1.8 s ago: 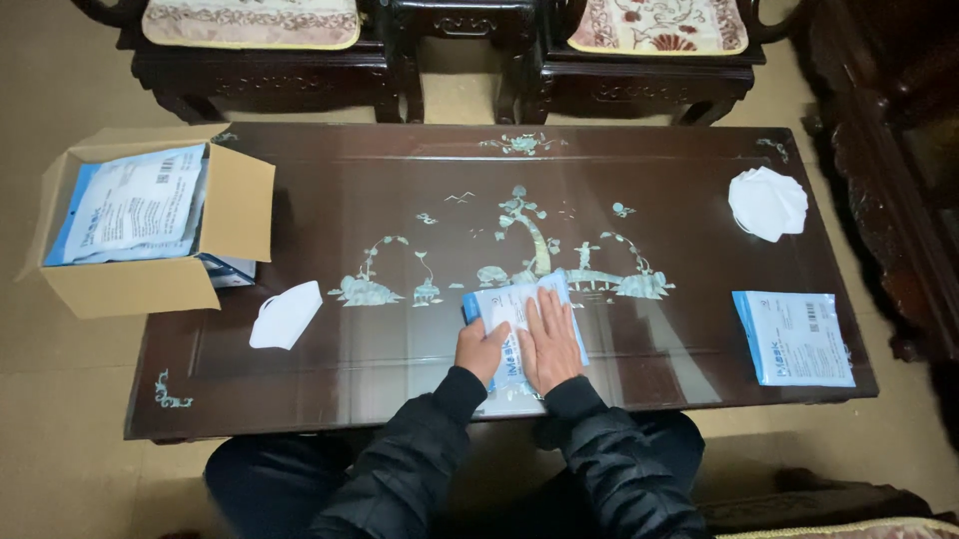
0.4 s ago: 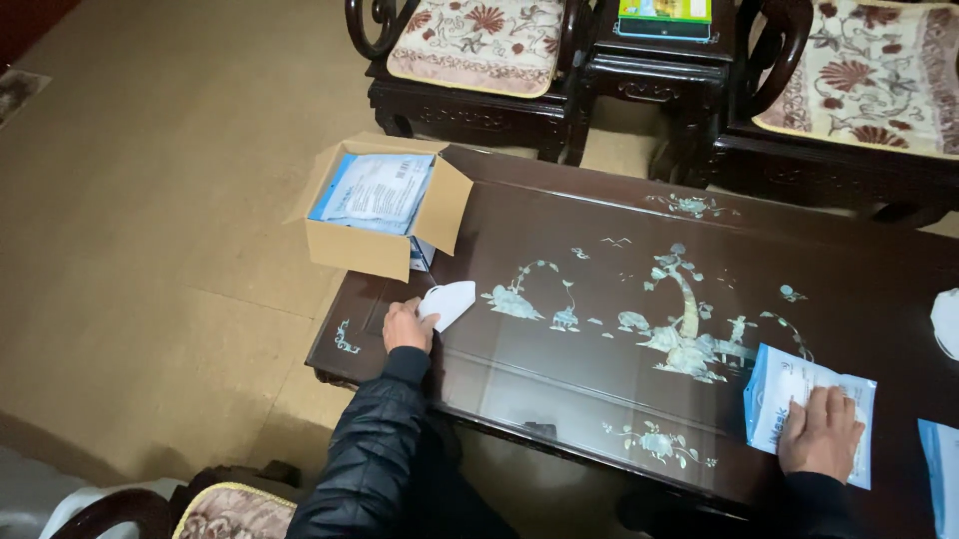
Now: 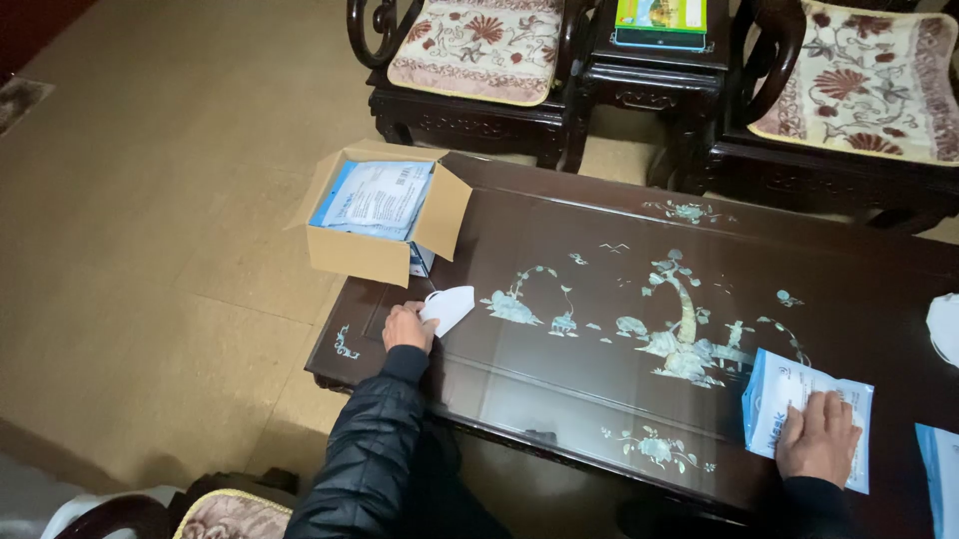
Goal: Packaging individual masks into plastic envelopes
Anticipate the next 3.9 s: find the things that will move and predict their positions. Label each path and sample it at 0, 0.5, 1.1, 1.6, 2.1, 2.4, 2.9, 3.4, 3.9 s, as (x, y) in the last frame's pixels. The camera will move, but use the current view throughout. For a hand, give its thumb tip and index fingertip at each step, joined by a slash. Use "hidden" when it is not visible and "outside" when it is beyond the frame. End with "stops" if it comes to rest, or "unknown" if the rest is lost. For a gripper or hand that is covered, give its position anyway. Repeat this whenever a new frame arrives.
blue and white plastic mask envelope: (808, 419) (808, 419) (808, 419) (808, 419) (808, 419) (808, 419) (808, 419) (805, 415) (708, 384)
white folded face mask: (448, 308) (450, 308) (452, 308) (586, 361) (621, 343) (621, 345) (614, 359) (613, 361) (639, 384)
left hand: (436, 323)/(420, 306) (436, 323)/(421, 303) (436, 322)/(427, 305) (555, 356)/(545, 345) (615, 360)/(604, 360) (614, 366)/(607, 362) (603, 337)/(608, 345) (615, 352)/(606, 351) (636, 375)/(629, 374)
right hand: (796, 410)/(813, 395) (796, 411)/(817, 393) (795, 409)/(810, 399) (701, 374)/(706, 359) (625, 364)/(624, 367) (626, 370)/(623, 368) (631, 368)/(640, 361) (740, 397)/(776, 394) (692, 390)/(691, 394)

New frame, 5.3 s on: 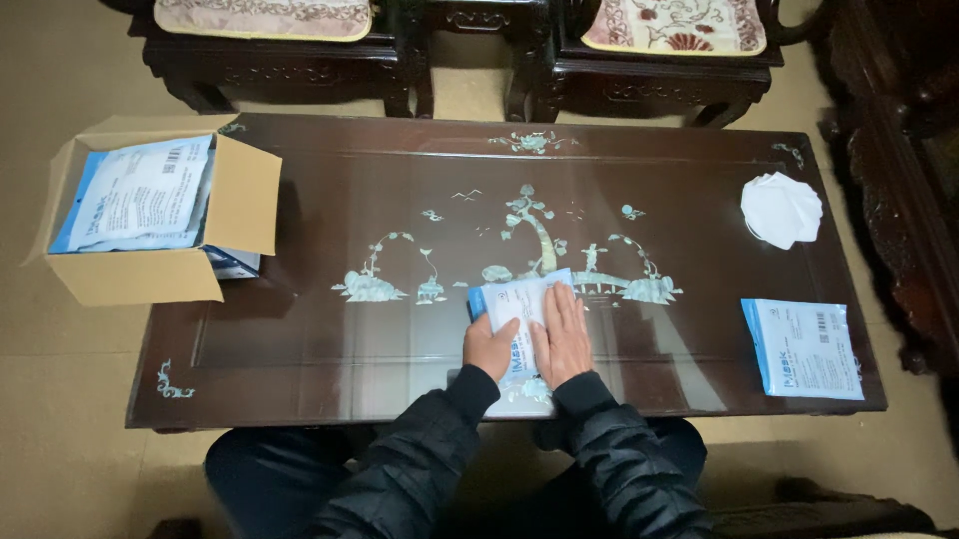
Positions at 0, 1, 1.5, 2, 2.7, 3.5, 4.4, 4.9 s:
blue and white plastic mask envelope: (524, 319) (352, 202) (157, 184) (137, 183) (145, 174) stops
stack of white masks: (781, 210) (781, 210) (781, 210) (781, 210) (781, 210) (744, 230) (435, 296) (304, 291)
left hand: (521, 318)/(510, 316) (298, 212)/(277, 204) (114, 169)/(76, 127) (169, 194)/(154, 158) (433, 292)/(410, 266) (439, 299)/(420, 272) (435, 297)/(420, 297) (301, 304)/(260, 276)

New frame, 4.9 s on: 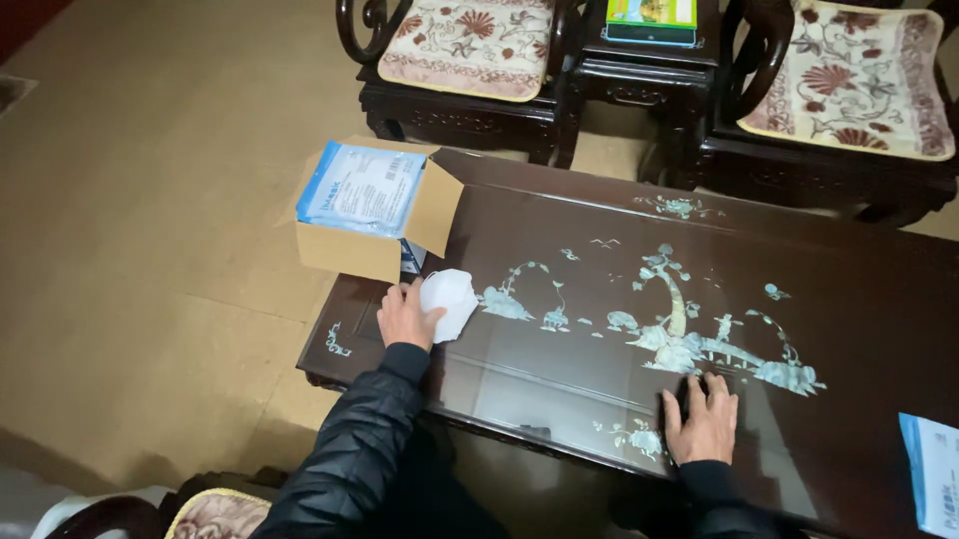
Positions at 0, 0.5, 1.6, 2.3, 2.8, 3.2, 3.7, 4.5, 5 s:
blue and white plastic mask envelope: (933, 476) (933, 476) (933, 476) (933, 476) (876, 406) (707, 360) (697, 363) (643, 374) (645, 372)
white folded face mask: hidden (451, 296) (621, 342) (602, 362) (603, 369) (605, 370) (626, 378) (609, 372) (624, 356)
left hand: (442, 313)/(419, 282) (441, 319)/(441, 312) (609, 364)/(607, 362) (611, 352)/(597, 348) (607, 359)/(599, 354) (606, 361)/(600, 356) (627, 365)/(623, 363) (608, 343)/(608, 359) (648, 370)/(631, 368)
right hand: (666, 399)/(690, 379) (670, 397)/(699, 376) (631, 368)/(627, 367) (761, 395)/(801, 387) (838, 429)/(851, 417) (666, 368)/(682, 355) (654, 382)/(660, 379) (641, 376)/(655, 360) (645, 374)/(664, 348)

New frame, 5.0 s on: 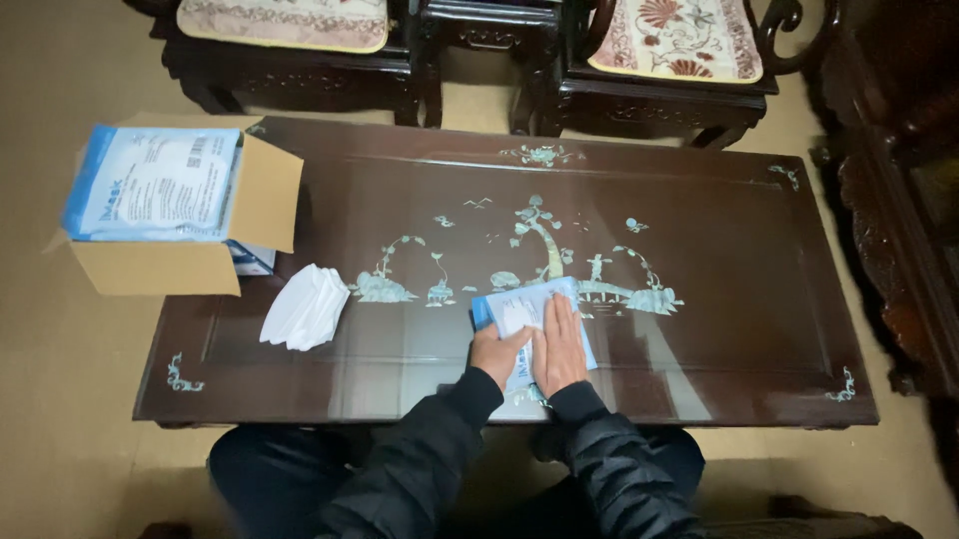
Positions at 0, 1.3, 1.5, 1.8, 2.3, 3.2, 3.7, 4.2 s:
blue and white plastic mask envelope: (533, 329) (559, 325) (631, 328) (656, 332) stops
white folded face mask: hidden hidden hidden hidden (309, 296) (314, 290) (506, 306) (498, 296)
left hand: (537, 325)/(522, 325) (452, 325)/(451, 315) (456, 324)/(456, 316) (310, 303)/(303, 295) (299, 313)/(264, 296) (308, 301)/(301, 298) (482, 304)/(475, 299) (489, 317)/(486, 316)
right hand: (535, 330)/(548, 300) (544, 328)/(561, 301) (616, 325)/(628, 307) (640, 327)/(651, 314) (640, 326)/(652, 310) (641, 328)/(671, 308) (506, 315)/(506, 318) (505, 319)/(507, 321)

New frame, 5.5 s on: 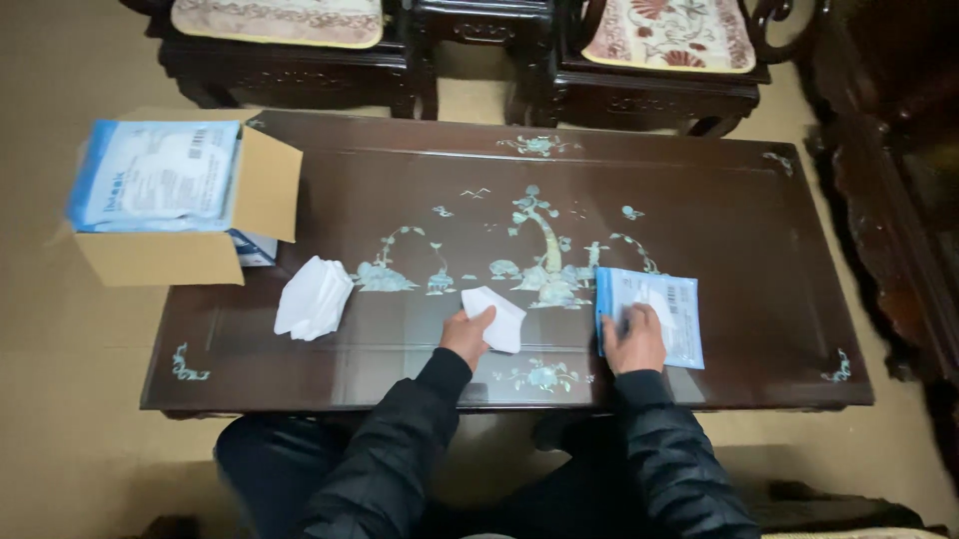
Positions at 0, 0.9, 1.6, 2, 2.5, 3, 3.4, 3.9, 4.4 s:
blue and white plastic mask envelope: (649, 317) (546, 323) (554, 323) (553, 319) (549, 322) (551, 324) (609, 321) (646, 324) (646, 324)
white folded face mask: (494, 319) (513, 325) (522, 320) (533, 305) hidden hidden hidden hidden hidden
left hand: (503, 306)/(493, 308) (514, 325)/(509, 324) (536, 297)/(526, 307) (551, 320)/(536, 317) (536, 319)/(530, 318) (534, 323)/(519, 324) (474, 320)/(470, 311) (307, 311)/(277, 303) (313, 310)/(275, 302)
right hand: (602, 320)/(625, 313) (528, 332)/(530, 330) (561, 321)/(569, 297) (554, 322)/(566, 294) (548, 324)/(561, 295) (539, 326)/(552, 298) (591, 319)/(603, 304) (631, 320)/(644, 304) (632, 318)/(645, 304)

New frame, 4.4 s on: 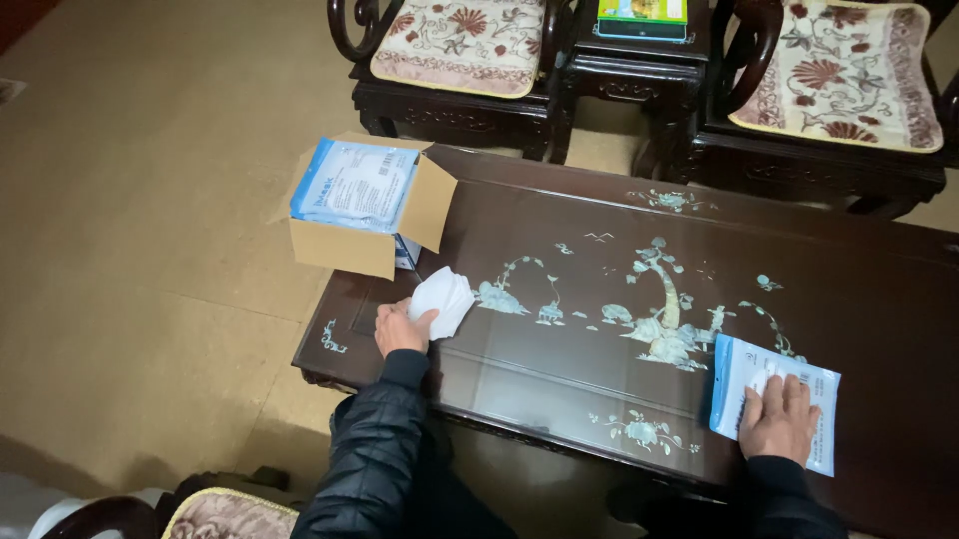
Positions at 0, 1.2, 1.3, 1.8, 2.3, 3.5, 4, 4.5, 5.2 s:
blue and white plastic mask envelope: (773, 404) (773, 404) (773, 404) (773, 404) (773, 404) (762, 393) (676, 370) (669, 373) (647, 376)
white folded face mask: (436, 299) (566, 336) (592, 341) (601, 335) (605, 371) (595, 356) (611, 372) (623, 375) (629, 355)
left hand: (435, 313)/(407, 299) (531, 325)/(527, 320) (559, 329)/(558, 325) (597, 349)/(591, 350) (591, 363)/(591, 355) (596, 348)/(590, 345) (607, 363)/(599, 365) (620, 372)/(613, 372) (653, 368)/(636, 371)
right hand: (753, 391)/(771, 380) (675, 352)/(669, 344) (628, 350)/(620, 346) (611, 352)/(613, 356) (625, 354)/(618, 354) (712, 388)/(721, 394) (649, 375)/(650, 380) (646, 379)/(647, 383) (652, 374)/(669, 346)

